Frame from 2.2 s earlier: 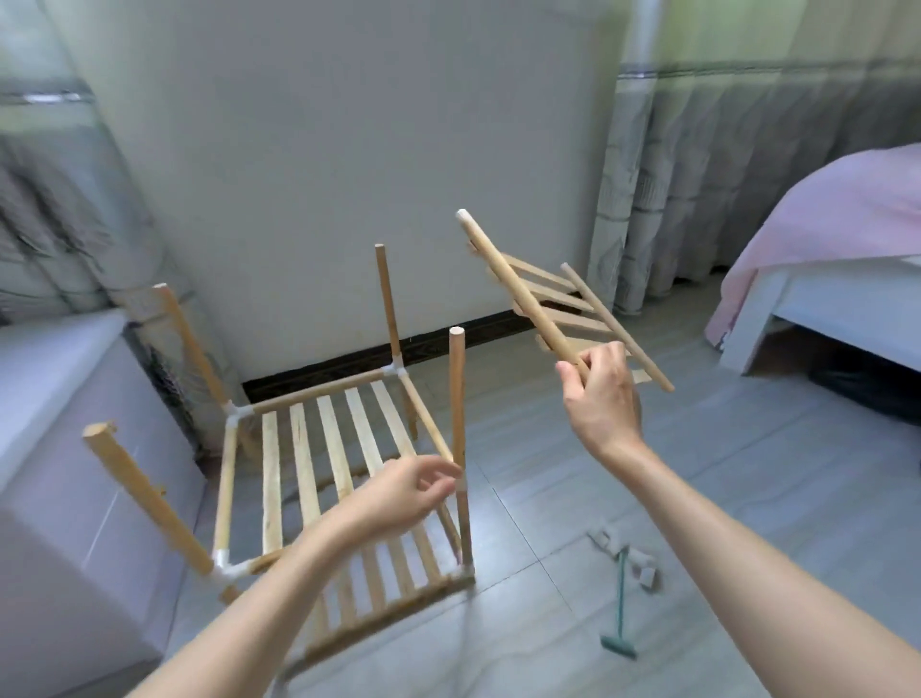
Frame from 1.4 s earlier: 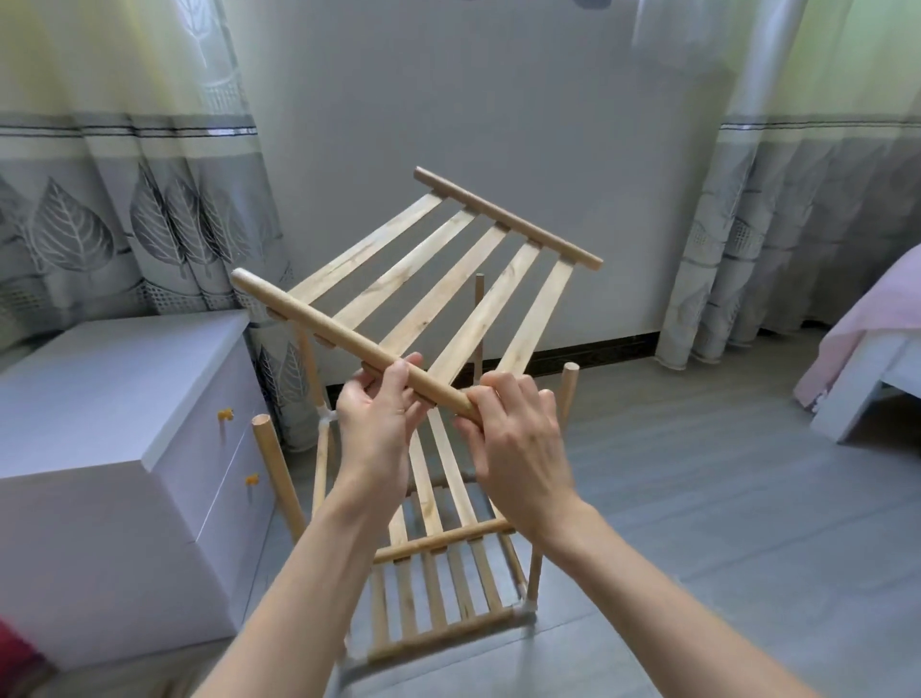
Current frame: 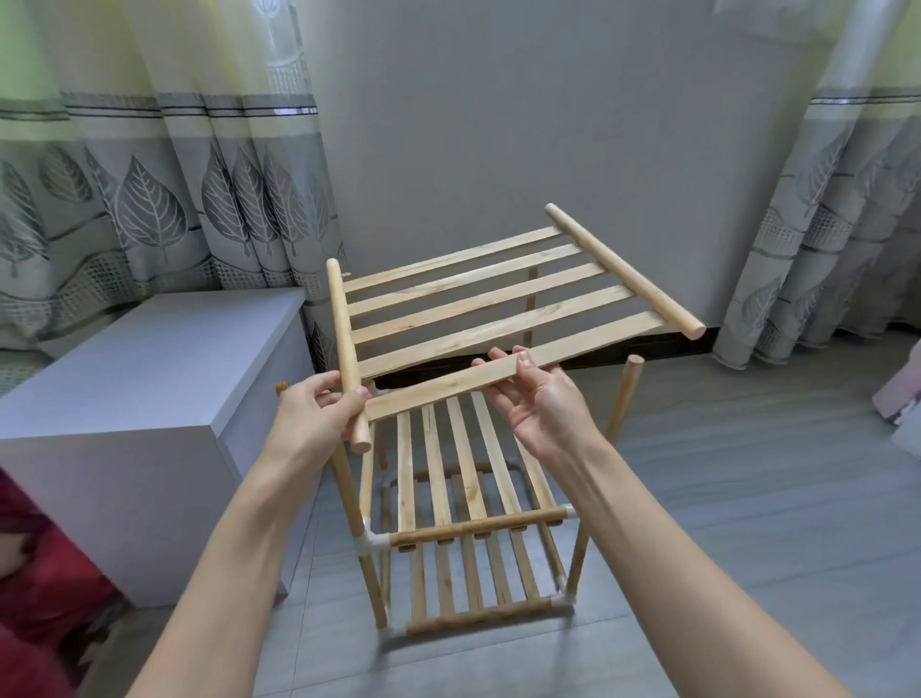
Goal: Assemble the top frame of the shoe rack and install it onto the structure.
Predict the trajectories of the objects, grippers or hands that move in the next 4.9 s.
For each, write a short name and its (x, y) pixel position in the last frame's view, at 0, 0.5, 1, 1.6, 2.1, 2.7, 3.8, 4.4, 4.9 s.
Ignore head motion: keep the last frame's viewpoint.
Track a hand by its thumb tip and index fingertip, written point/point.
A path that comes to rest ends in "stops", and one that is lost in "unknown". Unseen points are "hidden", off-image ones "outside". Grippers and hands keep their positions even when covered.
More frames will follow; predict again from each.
slatted wooden shelf panel: (482, 307) (452, 323) (461, 303) (477, 344) (461, 437) (460, 458) stops
white plastic corner connector: (781, 651) (781, 651) (781, 651) (781, 651) (781, 651) (781, 651) (768, 645) (755, 590) (676, 417)
left hand: (369, 385)/(365, 369) (343, 337)/(362, 361) (411, 369)/(412, 377) (483, 413)/(486, 409) (476, 493)/(481, 489) (491, 542)/(490, 552) outside/(600, 682) (591, 651)/(594, 626) (639, 423)/(652, 399)
right hand: (512, 359)/(506, 345) (564, 334)/(533, 329) (649, 341)/(547, 355) (587, 381)/(574, 386) (552, 448)/(543, 454) (582, 528)/(577, 537) (774, 656)/(781, 645) (754, 597)/(754, 584) (682, 428)/(680, 409)

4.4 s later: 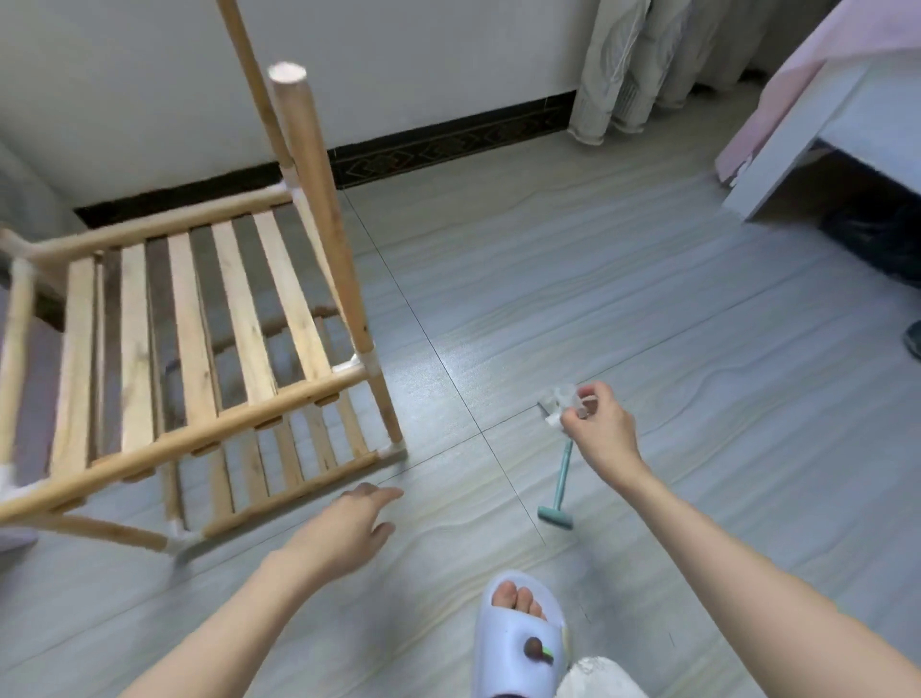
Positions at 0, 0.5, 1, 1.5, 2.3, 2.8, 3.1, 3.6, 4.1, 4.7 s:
slatted wooden shelf panel: (187, 324) (187, 324) (187, 324) (187, 324) (187, 324) (187, 324) (187, 324) (187, 324) (217, 327) (140, 285)
white plastic corner connector: (571, 402) (162, 129) hidden hidden hidden outside outside outside outside outside
left hand: (394, 516)/(404, 482) (256, 228)/(272, 159) (71, 158)/(33, 85) outside/(5, 100) (34, 40)/outside (269, 153)/(258, 79) (319, 174)/(325, 129) (326, 182)/(331, 157) (309, 364)/(303, 342) (176, 212)/(199, 205)
right hand: (569, 411)/(571, 396) (373, 225)/(343, 177) (191, 154)/(177, 107) (123, 85)/(130, 23) (96, 72)/outside outside (267, 19)/outside (273, 92)/outside (278, 99)/(260, 6) (279, 95)/(259, 7)

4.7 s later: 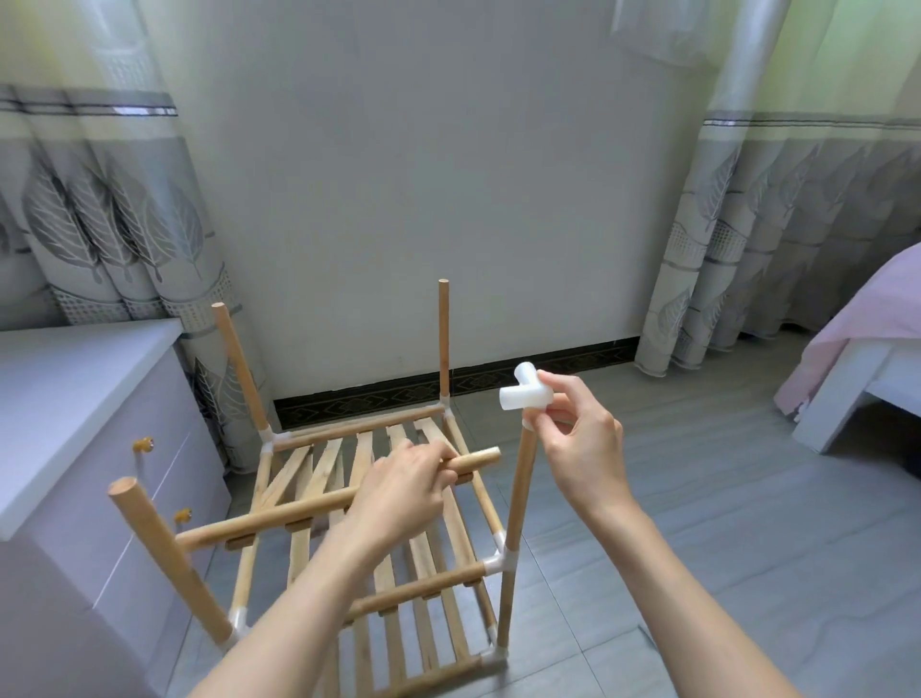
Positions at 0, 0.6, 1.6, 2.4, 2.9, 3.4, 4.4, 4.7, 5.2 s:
slatted wooden shelf panel: (353, 475) (325, 437) (333, 437) (345, 443) (345, 437) (354, 426) (351, 387) (360, 394) (364, 402)
white plastic corner connector: (527, 393) (527, 390) (527, 389) (528, 389) (529, 390) (536, 389) (543, 384) stops
left hand: (457, 453)/(462, 447) (469, 392)/(467, 383) (483, 391)/(481, 382) (439, 407)/(435, 408) (416, 429)/(414, 411) (436, 433)/(421, 418) (454, 416)/(459, 393) (462, 430)/(463, 416) (478, 414)/(464, 416)
right hand: (531, 407)/(530, 373) (532, 405)/(531, 368) (526, 380)/(529, 368) (530, 379)/(521, 379) (470, 392)/(456, 425) (462, 393)/(452, 410) (473, 389)/(455, 401) (474, 391)/(451, 401) (487, 384)/(449, 404)

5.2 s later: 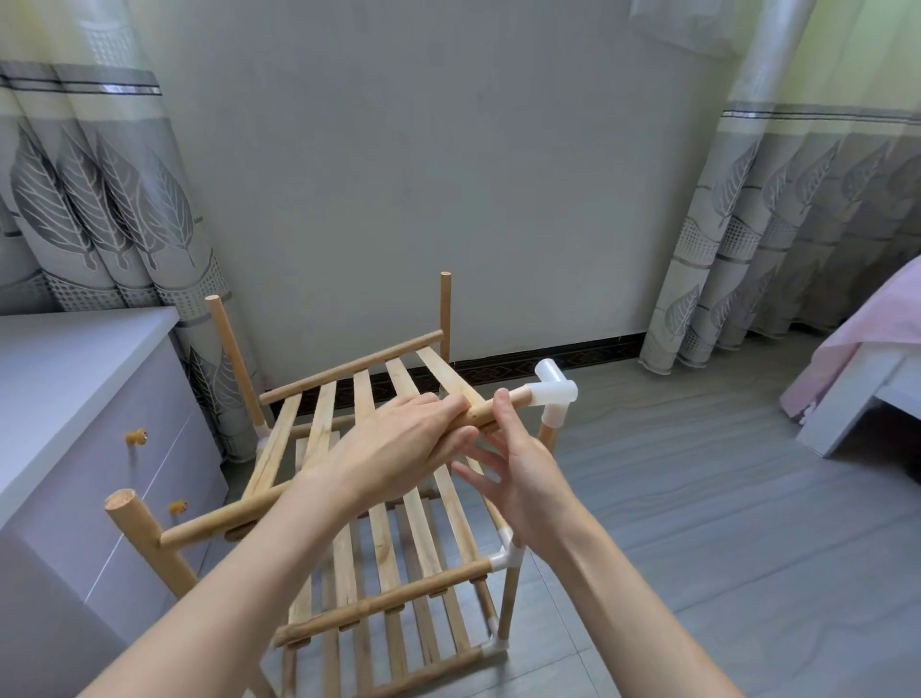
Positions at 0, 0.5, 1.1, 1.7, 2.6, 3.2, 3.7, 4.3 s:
slatted wooden shelf panel: (363, 410) (360, 375) (358, 414) (352, 426) (354, 443) (350, 453) (347, 445) (348, 445)
white plastic corner connector: (553, 390) (562, 387) (548, 390) (544, 393) (542, 395) (540, 394) stops
left hand: (482, 425)/(467, 424) (504, 396)/(490, 393) (498, 400)/(486, 404) (445, 416)/(440, 409) (471, 433)/(439, 426) (469, 446)/(428, 432) (428, 440)/(408, 418) (418, 440)/(402, 421)
right hand: (492, 393)/(451, 410) (585, 375)/(554, 372) (565, 383)/(543, 369) (557, 387)/(526, 382) (551, 365)/(522, 383) (554, 354)/(523, 369) (526, 372)/(525, 360) (529, 374)/(514, 381)

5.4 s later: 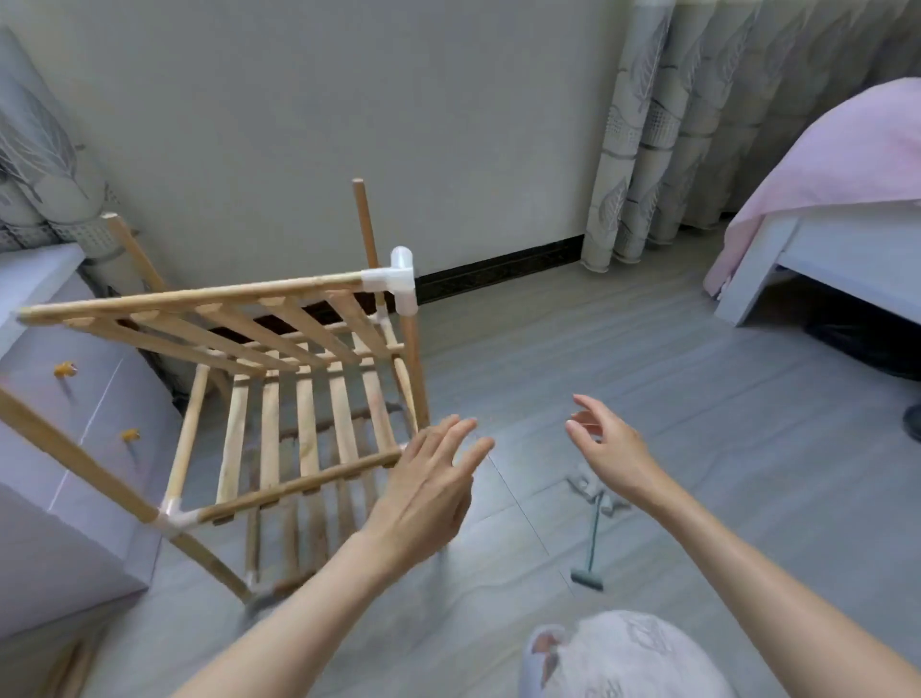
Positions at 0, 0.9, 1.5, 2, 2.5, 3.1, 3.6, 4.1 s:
white plastic corner connector: (613, 502) (612, 490) (570, 459) (275, 422) outside outside outside outside
left hand: (455, 490)/(483, 442) (464, 641)/(476, 569) (476, 552)/(479, 525) (271, 385)/(295, 371) (20, 349)/(18, 313) outside outside outside
right hand: (566, 424)/(570, 397) (609, 487)/(623, 484) (572, 454)/(568, 447) (327, 395)/(300, 378) (39, 365)/outside outside (4, 383)/outside outside

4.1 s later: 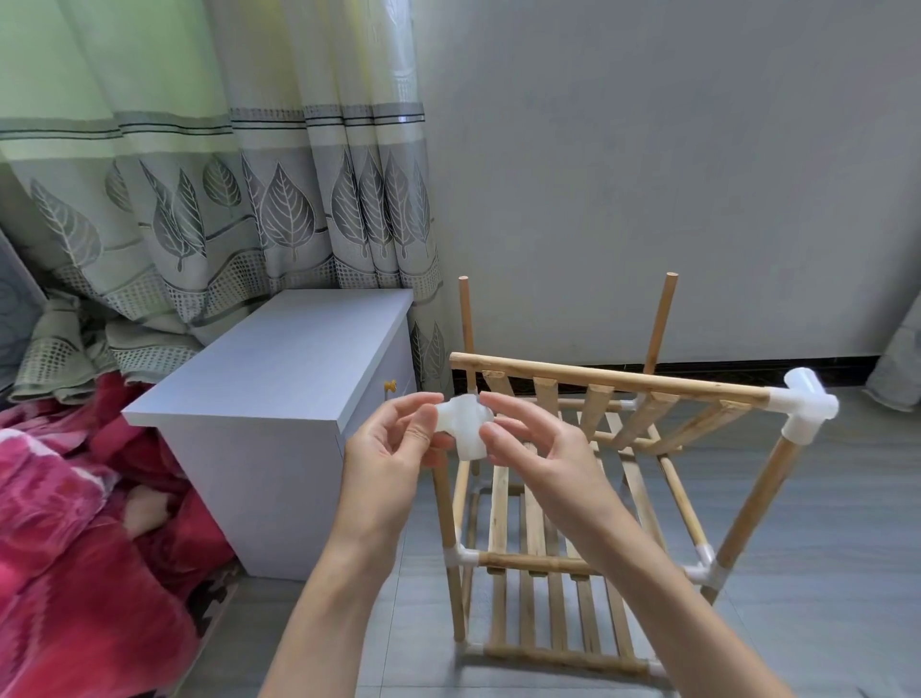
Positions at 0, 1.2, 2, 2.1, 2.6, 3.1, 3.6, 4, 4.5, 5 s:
slatted wooden shelf panel: (597, 403) (615, 409) (628, 410) (630, 412) (629, 420) (627, 418) (629, 424) stops
white plastic corner connector: (462, 423) (432, 376) (429, 379) (428, 379) (432, 388) (428, 394) (430, 396) (439, 401) (437, 401) (437, 392)
left hand: (432, 402)/(447, 393) (432, 386)/(438, 356) (432, 384)/(430, 364) (430, 385)/(427, 364) (435, 394)/(433, 364) (389, 370)/(402, 368) (437, 340)/(445, 377) (452, 350)/(440, 371) (446, 345)/(452, 375) (428, 368)/(454, 395)
right hand: (472, 426)/(471, 387) (487, 352)/(488, 336) (488, 363)/(490, 355) (487, 365)/(488, 353) (477, 398)/(487, 399) (467, 400)/(468, 386) (491, 391)/(494, 402) (501, 391)/(501, 408) (493, 390)/(491, 404) (474, 391)/(511, 414)

